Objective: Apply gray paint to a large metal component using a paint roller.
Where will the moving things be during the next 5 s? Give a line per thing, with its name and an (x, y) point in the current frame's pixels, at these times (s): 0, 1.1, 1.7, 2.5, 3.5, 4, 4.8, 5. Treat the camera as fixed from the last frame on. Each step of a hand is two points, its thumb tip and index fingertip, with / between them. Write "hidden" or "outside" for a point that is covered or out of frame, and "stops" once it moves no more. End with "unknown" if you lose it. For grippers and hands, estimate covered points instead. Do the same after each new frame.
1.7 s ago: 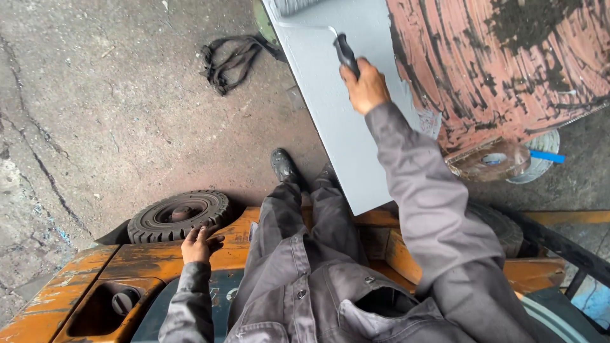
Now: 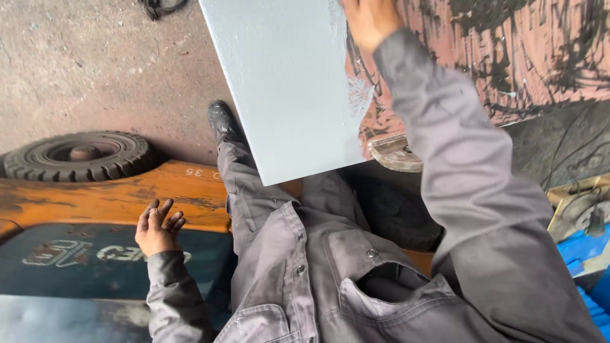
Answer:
paint roller with black handle: hidden (453, 54) (372, 104) (396, 75) (383, 92) (345, 84) (344, 124) (353, 112)
left hand: (157, 210)/(161, 200) (323, 252)/(318, 244) (367, 264)/(362, 256) (380, 276)/(375, 268) (379, 275)/(374, 268) (394, 273)/(387, 266) (395, 283)/(389, 275) (389, 286)/(383, 277)
right hand: (361, 23)/(369, 20) (566, 99)/(557, 77) (459, 77)/(458, 75) (490, 78)/(484, 73) (465, 63)/(469, 60) outside (345, 48)/(328, 40) unknown

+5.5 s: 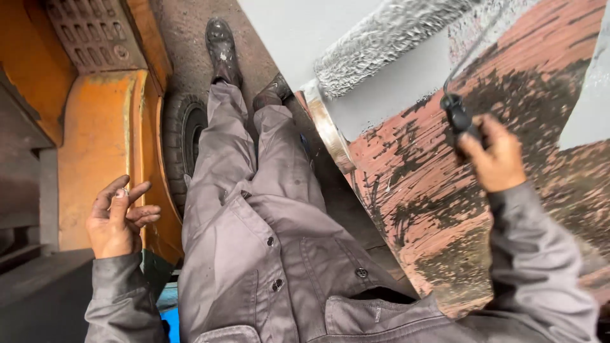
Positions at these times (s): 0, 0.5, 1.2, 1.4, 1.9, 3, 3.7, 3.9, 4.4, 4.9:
paint roller with black handle: (405, 46) (398, 101) (304, 108) (281, 228) (379, 132) (340, 171) (376, 152) (408, 217) (414, 156) (398, 132)
left hand: (119, 192)/(123, 179) (121, 175)/(118, 162) (140, 183)/(134, 168) (132, 178)/(125, 162) (70, 204)/(65, 186) (116, 172)/(114, 150) (100, 139)/(103, 122) (92, 135)/(96, 120) (119, 179)/(117, 165) (164, 223)/(159, 208)
right hand: (458, 136)/(464, 128) (406, 180)/(421, 166) (362, 186)/(371, 163) (346, 222)/(345, 205) (396, 197)/(414, 182) (363, 229)/(374, 216) (362, 221)/(380, 214) (376, 244)/(394, 238) (416, 231)/(419, 215) (430, 185)/(439, 168)

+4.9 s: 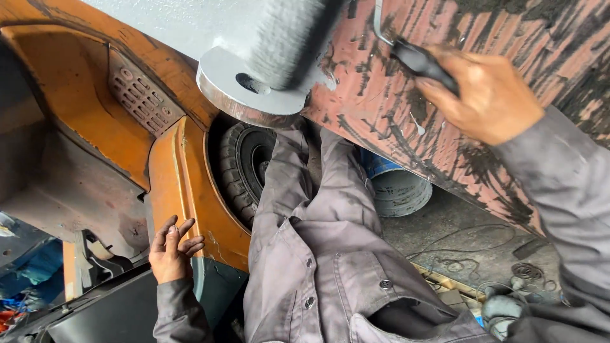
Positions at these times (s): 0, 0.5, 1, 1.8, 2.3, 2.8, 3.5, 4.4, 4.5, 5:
paint roller with black handle: (315, 36) (375, 206) outside (318, 150) (301, 140) (299, 141) (320, 145) (249, 13) (279, 25) (381, 96)
left hand: (173, 229)/(176, 218) (187, 213)/(190, 198) (185, 284)/(192, 268) (224, 287)/(228, 273) (227, 281)/(226, 269) (244, 261)/(244, 248) (238, 250)/(239, 237) (208, 221)/(211, 208) (207, 218)/(209, 205) (217, 224)/(219, 210)
right hand: (421, 88)/(431, 54) (440, 129)/(443, 119) (411, 338)/(414, 335) (327, 230)/(337, 220) (317, 212)/(330, 203) (313, 211)/(324, 206) (334, 246)/(344, 237) (321, 122)/(335, 124) (349, 147)/(354, 138) (410, 196)/(409, 187)

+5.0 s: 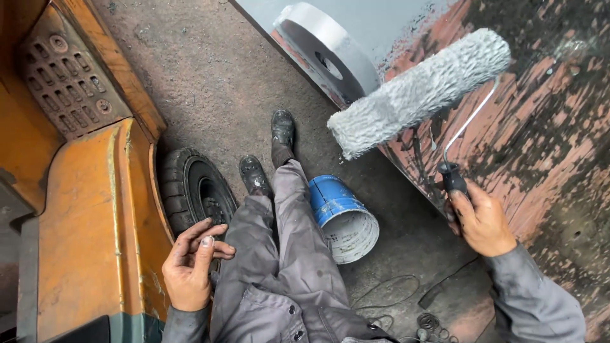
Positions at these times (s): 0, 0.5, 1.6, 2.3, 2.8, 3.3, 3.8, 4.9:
paint roller with black handle: (424, 100) (395, 102) (450, 144) (398, 139) (379, 143) (421, 181) (311, 160) (234, 84)
left hand: (205, 239)/(206, 221) (252, 260)/(251, 243) (268, 266)/(267, 249) (191, 167)/(195, 151) (218, 148)/(226, 135) (220, 157)/(227, 146) (37, 127)/(62, 116) (53, 123)/(74, 120)
right hand: (453, 193)/(443, 188) (450, 178)/(443, 182) (427, 227)/(419, 227) (348, 208)/(339, 215) (331, 211)/(321, 219) (352, 263)/(353, 261) (356, 254)/(369, 235) (298, 179)/(310, 159)

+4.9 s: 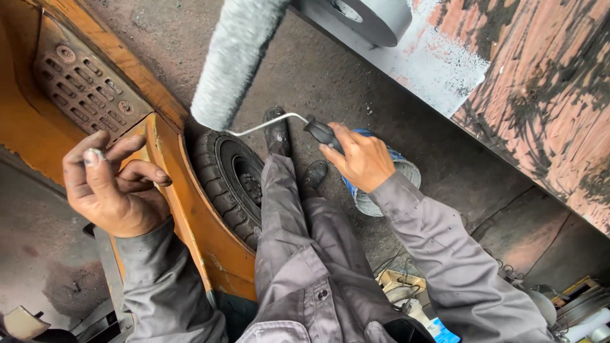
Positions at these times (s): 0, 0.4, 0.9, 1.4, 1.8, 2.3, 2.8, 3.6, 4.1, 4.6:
paint roller with black handle: (243, 67) (273, 80) (396, 160) (402, 111) (461, 112) (501, 138) (405, 218) (448, 172) (436, 172) (374, 193)
blue paint stirring stick: hidden hidden hidden (370, 178) (370, 178) (370, 178) (370, 178) (365, 166) (375, 194) (383, 205)
left hand: (92, 154)/(108, 146) (141, 149)/(157, 142) (218, 219)/(229, 199) (303, 243)/(308, 231) (283, 235)/(286, 225) (319, 291)/(316, 278) (377, 308)/(375, 301) (371, 167)/(360, 171) (390, 189)/(383, 188) (407, 213)/(399, 209)
right hand: (328, 153)/(338, 129) (351, 163)/(359, 138) (441, 235)/(451, 216) (477, 160)/(484, 144) (500, 172)/(504, 165) (537, 205)/(542, 193) (451, 245)/(450, 233) (481, 228)/(475, 217) (473, 220)/(468, 211) (408, 205)/(408, 200)

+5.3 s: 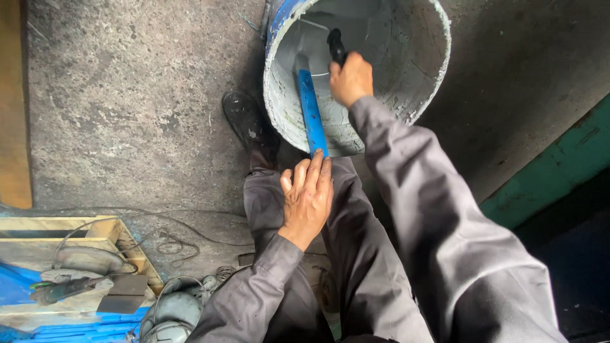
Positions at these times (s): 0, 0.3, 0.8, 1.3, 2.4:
paint roller with black handle: (326, 27) (324, 33) (321, 35) (355, 55) (400, 112)
blue paint stirring stick: (311, 111) (312, 105) (319, 106) (344, 131) (365, 216)
left hand: (328, 179)/(326, 157) (326, 179)/(324, 155) (328, 182)/(324, 155) (331, 188)/(329, 160) (321, 196)/(326, 167)
right hand: (334, 63)/(345, 64) (331, 98)/(341, 91) (323, 66)/(334, 70) (352, 164)/(368, 143) (358, 209)/(378, 203)

